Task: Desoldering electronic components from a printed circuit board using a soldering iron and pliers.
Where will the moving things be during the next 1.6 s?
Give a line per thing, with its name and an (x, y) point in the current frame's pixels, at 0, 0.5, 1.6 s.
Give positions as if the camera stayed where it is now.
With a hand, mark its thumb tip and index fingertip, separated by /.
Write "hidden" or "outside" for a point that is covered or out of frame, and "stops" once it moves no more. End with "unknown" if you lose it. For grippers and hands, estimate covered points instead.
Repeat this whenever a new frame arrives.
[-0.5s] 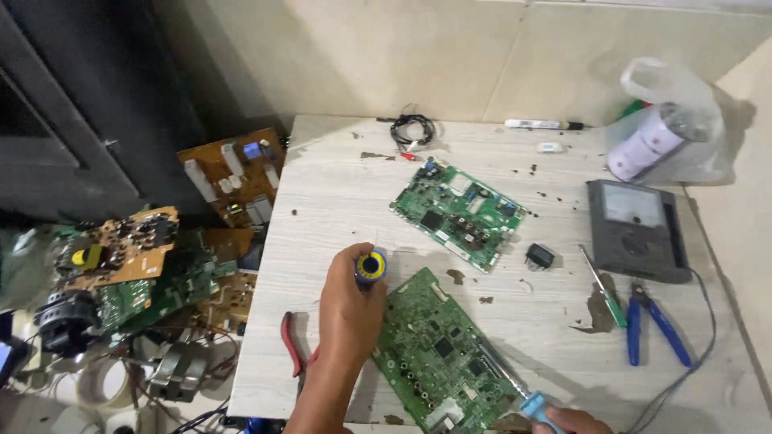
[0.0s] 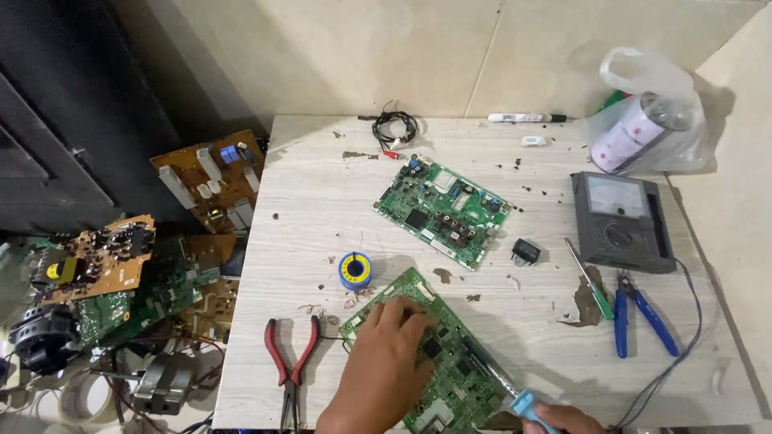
light blue soldering iron: hidden (526, 395) (552, 415)
red-handled needle-nose pliers: (291, 371) (291, 371) (350, 401)
left hand: (428, 364)/(433, 324) (366, 321)/(368, 295) (349, 364)/(336, 365)

